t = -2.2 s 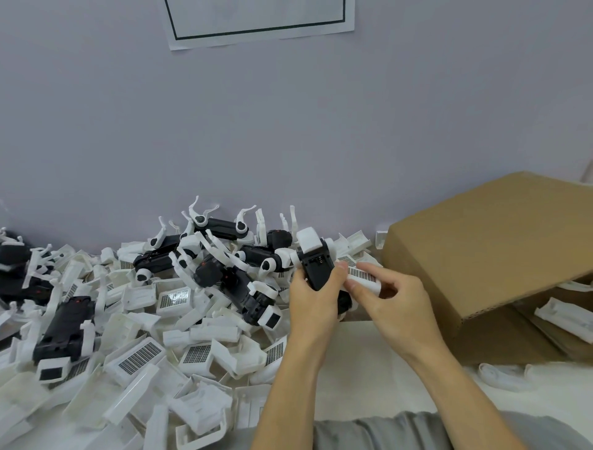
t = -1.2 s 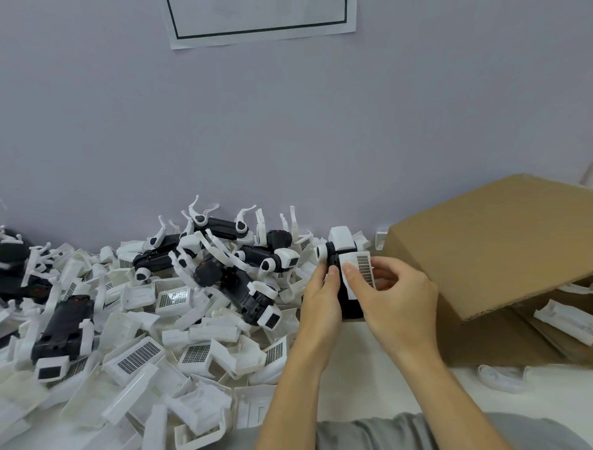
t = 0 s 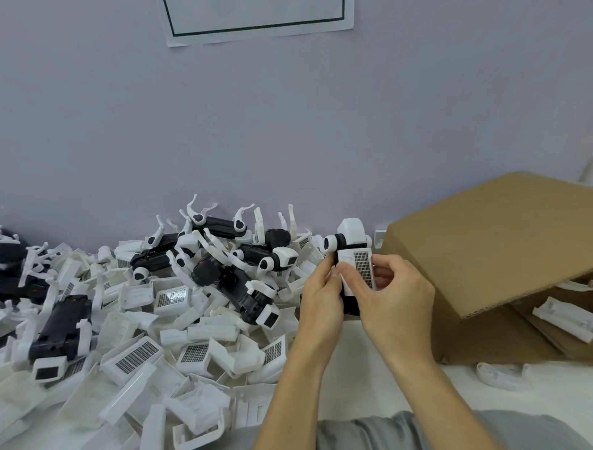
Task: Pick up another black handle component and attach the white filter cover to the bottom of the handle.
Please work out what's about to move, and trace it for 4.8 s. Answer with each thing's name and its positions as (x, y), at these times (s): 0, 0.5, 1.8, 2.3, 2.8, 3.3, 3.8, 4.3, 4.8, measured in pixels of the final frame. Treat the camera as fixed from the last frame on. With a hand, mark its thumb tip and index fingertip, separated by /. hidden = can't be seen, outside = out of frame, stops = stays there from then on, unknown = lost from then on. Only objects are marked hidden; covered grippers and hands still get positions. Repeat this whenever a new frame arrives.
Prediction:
black toy body with white legs: (350, 271) (349, 278) (354, 277) (353, 275) (354, 272) (341, 263) (348, 255) (354, 264) (355, 263)
white cover with grid panel: (358, 269) (348, 277) (354, 276) (353, 274) (354, 266) (342, 257) (346, 248) (360, 251) (360, 253)
left hand: (337, 271)/(355, 251) (338, 250)/(360, 264) (344, 255)/(371, 265) (347, 259)/(368, 267) (346, 265)/(364, 261) (338, 259)/(349, 252) (321, 256)/(346, 252) (319, 248)/(315, 230) (318, 250)/(319, 237)
right hand: (341, 260)/(363, 257) (362, 249)/(336, 275) (365, 254)/(338, 266) (359, 259)/(340, 273) (361, 266)/(342, 262) (354, 264)/(356, 257) (345, 271)/(359, 245) (386, 253)/(368, 282) (379, 255)/(369, 267)

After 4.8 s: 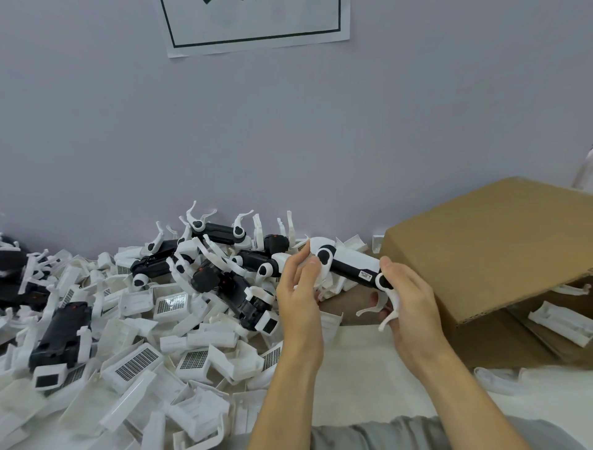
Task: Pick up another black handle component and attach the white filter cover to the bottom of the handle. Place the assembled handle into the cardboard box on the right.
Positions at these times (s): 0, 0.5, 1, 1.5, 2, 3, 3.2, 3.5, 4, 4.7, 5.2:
black toy body with white legs: (353, 269) (355, 264) (351, 295) (513, 152) hidden hidden hidden hidden hidden hidden hidden
black toy body with white legs: (276, 245) (276, 245) (276, 245) (276, 245) (276, 245) (286, 207) (311, 238) (337, 282) (357, 270) (341, 278) (340, 278)
left hand: (317, 256)/(317, 243) (320, 254)/(320, 247) (355, 275)/(328, 251) (313, 264)/(323, 258) (339, 280)/(355, 279) (263, 168)/(265, 187) (277, 198)/(286, 212) (307, 276)/(325, 273) (331, 266)/(345, 274) (336, 268)/(347, 269) (333, 267)/(344, 265)
right hand: (377, 261)/(367, 273) (379, 257)/(375, 256) (354, 287)/(349, 306) (509, 150)/(489, 158) (402, 257)/(387, 245) (360, 288)/(353, 272) (335, 302)/(354, 252) (350, 277)/(332, 275) (340, 284)/(354, 245) (320, 312)/(339, 295) (320, 304)/(335, 303)

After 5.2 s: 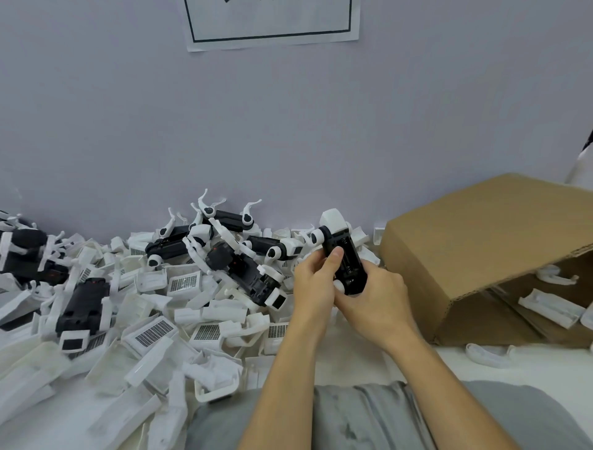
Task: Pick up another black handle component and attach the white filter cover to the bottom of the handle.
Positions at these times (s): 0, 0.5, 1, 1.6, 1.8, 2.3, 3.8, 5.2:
black toy body with white legs: (345, 259) (342, 259) (367, 264) (345, 261) (326, 260) (321, 259) (326, 253) (312, 254)
left hand: (338, 250)/(349, 248) (338, 261)/(347, 249) (351, 279)/(370, 263) (333, 255)/(337, 245) (312, 247)/(331, 248) (312, 242)/(332, 244) (311, 252)/(333, 244) (296, 248)/(318, 243)
right hand: (326, 281)/(340, 282) (337, 283)/(335, 252) (347, 253)/(368, 241) (365, 244)/(368, 232) (387, 247)/(375, 238) (363, 245)/(337, 252) (334, 279)/(325, 258) (342, 280)/(329, 254)

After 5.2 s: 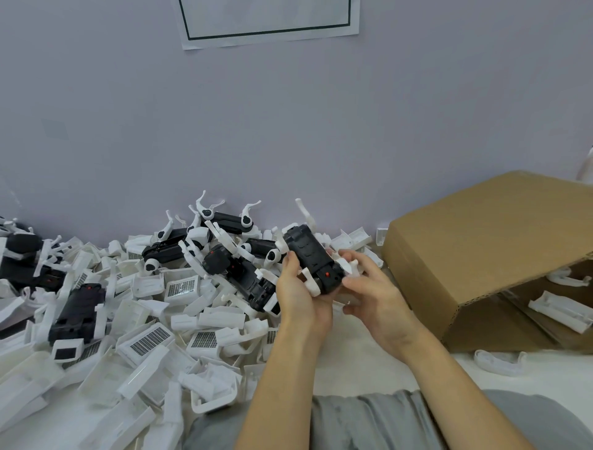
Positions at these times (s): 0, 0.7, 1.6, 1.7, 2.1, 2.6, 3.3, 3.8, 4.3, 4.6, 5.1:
black toy body with white legs: (312, 258) (301, 257) (336, 270) (337, 269) (346, 261) (352, 260) (353, 269) (350, 274) (349, 270) (349, 266) (348, 261)
white cover with grid panel: hidden hidden (391, 255) (381, 254) (354, 262) (358, 261) (353, 269) (349, 274) (348, 269) (349, 263) (347, 257)
left hand: (296, 251)/(319, 246) (306, 235)/(318, 242) (336, 251)/(341, 250) (328, 251)/(341, 250) (334, 252)/(357, 254) (340, 252)/(362, 249) (348, 252)/(362, 248) (335, 249)/(357, 271) (338, 255)/(359, 262) (341, 251)/(359, 254) (340, 263)/(345, 253)
right hand: (344, 285)/(330, 257) (332, 313)/(333, 313) (368, 253)/(392, 242) (365, 251)/(372, 243) (337, 262)/(352, 251) (341, 257)/(354, 262) (359, 244)/(338, 263) (352, 246)/(343, 280) (352, 259)/(339, 268) (354, 250)/(338, 264) (356, 259)/(345, 251)

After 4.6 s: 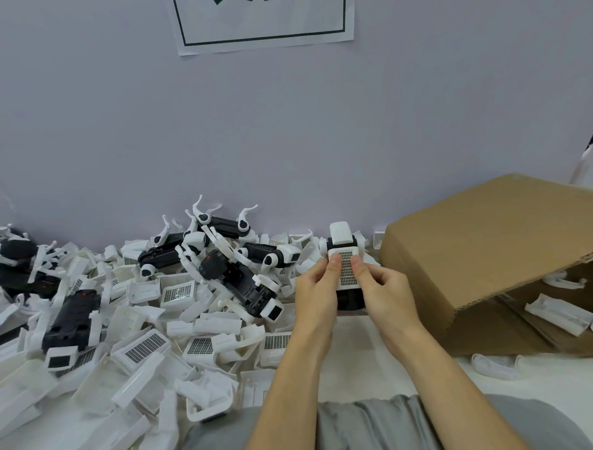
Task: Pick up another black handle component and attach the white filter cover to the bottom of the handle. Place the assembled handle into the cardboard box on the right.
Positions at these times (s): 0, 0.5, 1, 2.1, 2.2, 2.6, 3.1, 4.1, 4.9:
black toy body with white legs: (346, 270) (345, 265) (336, 258) (356, 258) (358, 253) (358, 254) (354, 262) (355, 276) hidden
white cover with grid panel: (346, 267) (344, 261) (335, 252) (354, 251) (353, 248) (355, 246) hidden hidden hidden
left hand: (337, 256)/(355, 258) (337, 267)/(342, 257) (326, 250)/(331, 265) (314, 247)/(316, 244) (313, 246)/(316, 244) (320, 248)/(321, 243) (323, 241)/(322, 242) (308, 251)/(327, 256) (350, 283)/(365, 283)
right hand: (350, 254)/(335, 268) (352, 263)/(342, 255) (329, 277)/(333, 246) (371, 254)/(369, 241) (366, 261)/(368, 237) (374, 239)/(375, 232) (383, 236)/(360, 263) (374, 289)/(375, 287) (423, 244)/(405, 234)

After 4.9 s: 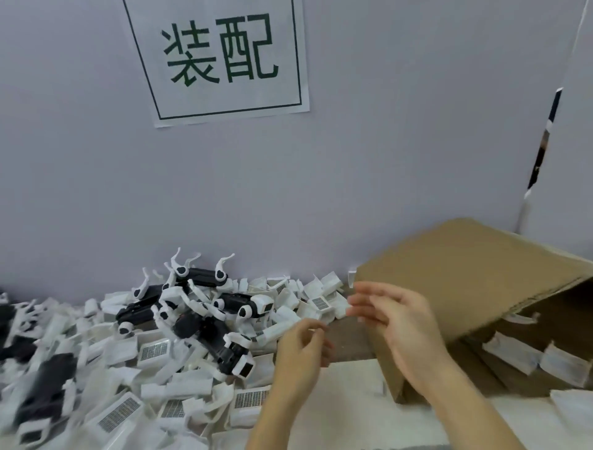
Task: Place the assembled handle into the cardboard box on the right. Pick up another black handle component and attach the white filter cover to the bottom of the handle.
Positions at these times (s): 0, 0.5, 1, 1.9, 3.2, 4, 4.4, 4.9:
black toy body with white legs: (239, 303) (246, 307) (231, 264) (302, 320) (312, 327) (335, 332) (288, 318) (280, 324)
left hand: (316, 333)/(329, 333) (270, 325)/(278, 290) (231, 257)/(241, 244) (257, 294)/(271, 290) (307, 319)/(313, 309) (318, 352)/(332, 347) (265, 313)/(283, 309) (276, 304)/(294, 305)
right hand: (376, 297)/(357, 290) (327, 354)/(308, 351) (325, 355)/(307, 353) (318, 333)/(290, 331) (294, 360)/(300, 342) (318, 322)/(337, 309) (312, 322)/(302, 335) (318, 325)/(306, 309)

